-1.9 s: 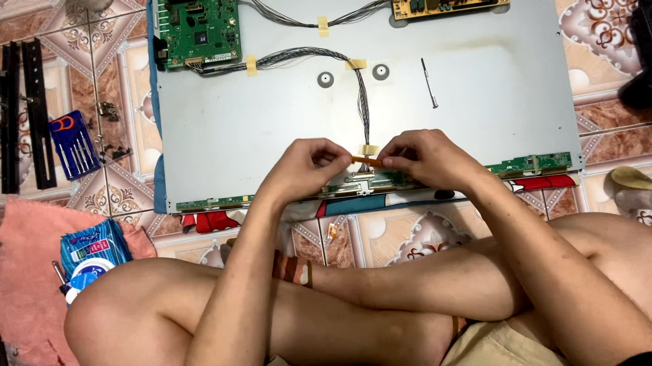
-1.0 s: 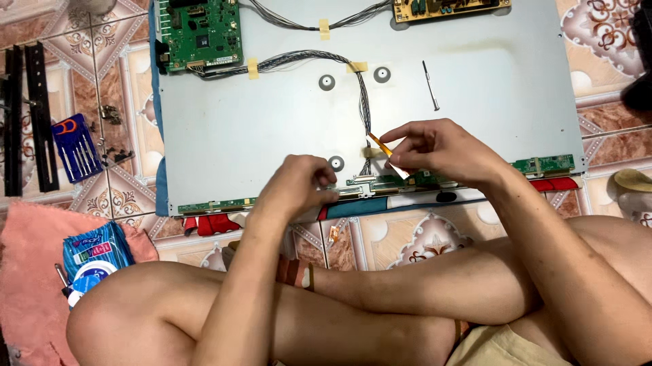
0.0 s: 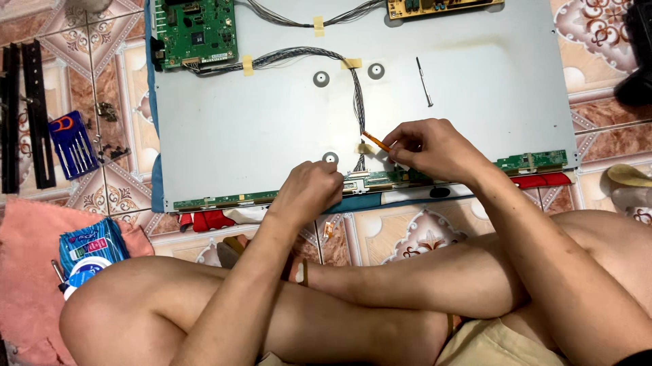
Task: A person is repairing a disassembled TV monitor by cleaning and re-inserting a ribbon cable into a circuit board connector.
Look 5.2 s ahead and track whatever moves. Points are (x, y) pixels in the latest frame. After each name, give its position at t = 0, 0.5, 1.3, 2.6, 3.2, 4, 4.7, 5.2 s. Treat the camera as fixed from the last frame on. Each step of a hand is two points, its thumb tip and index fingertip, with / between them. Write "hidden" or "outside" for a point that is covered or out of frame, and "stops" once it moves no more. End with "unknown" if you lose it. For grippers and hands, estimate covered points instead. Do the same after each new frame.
orange and white ribbon cable: (380, 144) (367, 161) (372, 159) (372, 158) (371, 162) (372, 164) (361, 189) (366, 206)
left hand: (339, 189)/(330, 189) (334, 190)/(333, 185) (333, 187)/(332, 184) (336, 188)/(332, 190) (339, 189)/(333, 189) (318, 169)/(319, 170) (339, 196)/(338, 184) (343, 212)/(339, 198)
right hand: (394, 155)/(385, 148) (385, 162)/(377, 158) (389, 163)/(384, 158) (390, 161)/(385, 156) (388, 165)/(383, 162) (390, 168)/(385, 163) (403, 184)/(401, 166) (394, 184)/(393, 183)

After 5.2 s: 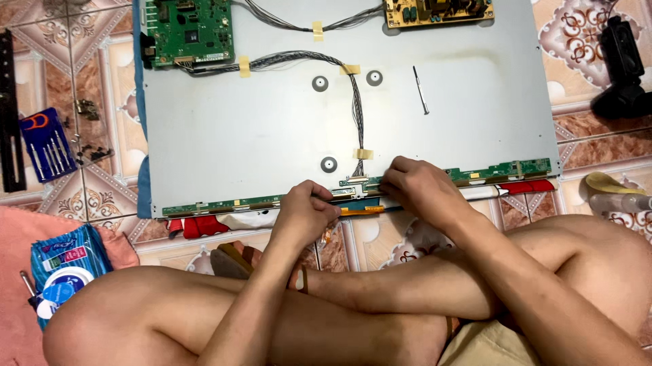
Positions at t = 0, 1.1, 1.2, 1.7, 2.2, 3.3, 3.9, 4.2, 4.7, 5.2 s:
orange and white ribbon cable: (360, 210) (364, 202) (364, 201) (365, 195) (361, 194) (371, 194) (363, 196) (362, 193) stops
left hand: (337, 217)/(333, 202) (338, 213)/(331, 195) (339, 210)/(333, 193) (339, 209)/(337, 192) (336, 209)/(332, 195) (354, 199)/(341, 202) (342, 204)/(337, 195) (338, 202)/(337, 196) (335, 199)/(338, 199) (332, 199)/(335, 200)
right hand: (388, 189)/(387, 188) (393, 211)/(395, 208) (391, 209)/(391, 204) (392, 199)/(390, 200) (389, 195)/(388, 196) (386, 198)/(383, 197) (387, 191)/(388, 200) (385, 190)/(385, 199) (382, 190)/(382, 199) (379, 188)/(380, 198)

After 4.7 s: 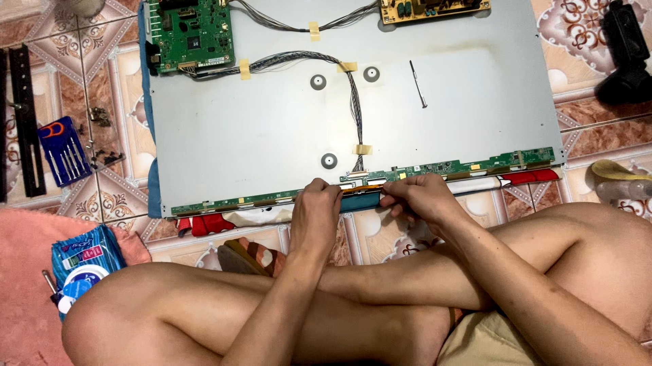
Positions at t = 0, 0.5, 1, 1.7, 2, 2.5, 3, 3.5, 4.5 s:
orange and white ribbon cable: (362, 189) (360, 188) (359, 189) (357, 187) (357, 187) (360, 187) (360, 187) (360, 187) (375, 183)
left hand: (337, 196)/(340, 195) (335, 195)/(338, 197) (332, 194)/(335, 196) (332, 194)/(334, 195) (333, 193)/(334, 195) (334, 197)/(339, 195) (338, 191)/(338, 194) (337, 195)/(338, 195) (370, 185)/(371, 183)

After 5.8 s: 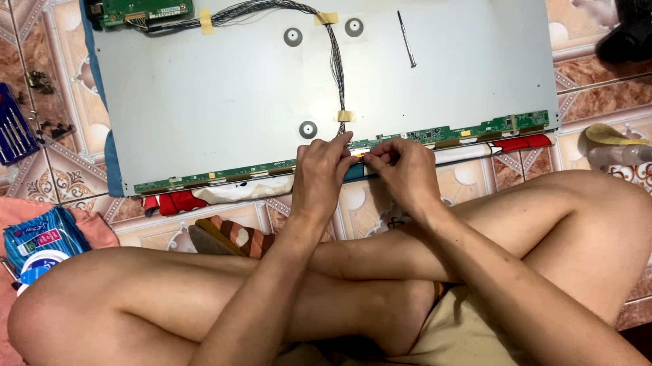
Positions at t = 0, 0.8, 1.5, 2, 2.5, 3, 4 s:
left hand: (355, 158)/(351, 133) (354, 159)/(350, 134) (354, 160)/(351, 136) (356, 158)/(354, 141) (355, 162)/(355, 145) (356, 161)/(356, 157) (357, 157)/(357, 163)

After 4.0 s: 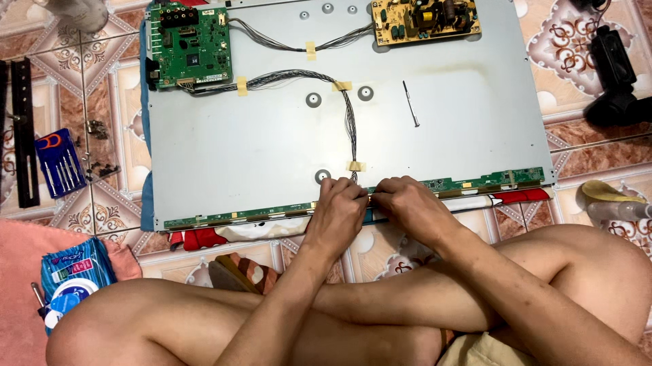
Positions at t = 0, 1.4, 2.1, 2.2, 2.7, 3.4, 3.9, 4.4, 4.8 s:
orange and white ribbon cable: (369, 198) (338, 206) (337, 204) (338, 204) (338, 203) (339, 202) (342, 203) (340, 203) (334, 203)
left hand: (368, 201)/(368, 206) (336, 212)/(331, 204) (335, 215)/(329, 210) (335, 213)/(329, 210) (336, 211)/(326, 208) (337, 209)/(327, 207) (336, 207)/(328, 197) (335, 207)/(328, 199) (335, 210)/(330, 207)
right hand: (384, 206)/(379, 208) (352, 210)/(347, 206) (353, 209)/(354, 210) (354, 208)/(357, 211) (350, 209)/(356, 210) (353, 198)/(351, 195) (356, 204)/(353, 200) (356, 205)/(353, 201) (349, 209)/(346, 208)

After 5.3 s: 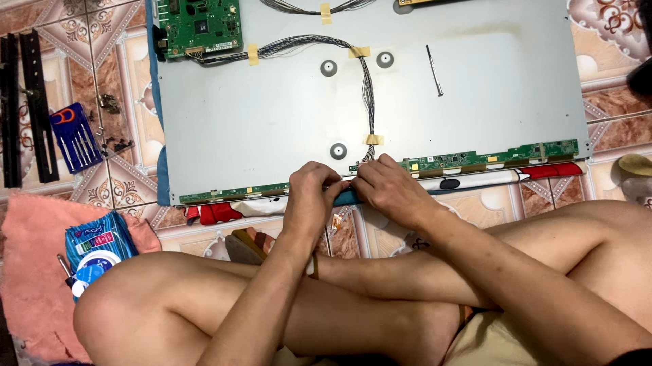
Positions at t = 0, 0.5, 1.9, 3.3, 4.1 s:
orange and white ribbon cable: (347, 180) (347, 180) (348, 181) (374, 177) (369, 177)
right hand: (357, 183)/(362, 186) (356, 185)/(364, 188) (360, 181)/(355, 174) (413, 166)/(417, 162) (400, 173)/(394, 169)

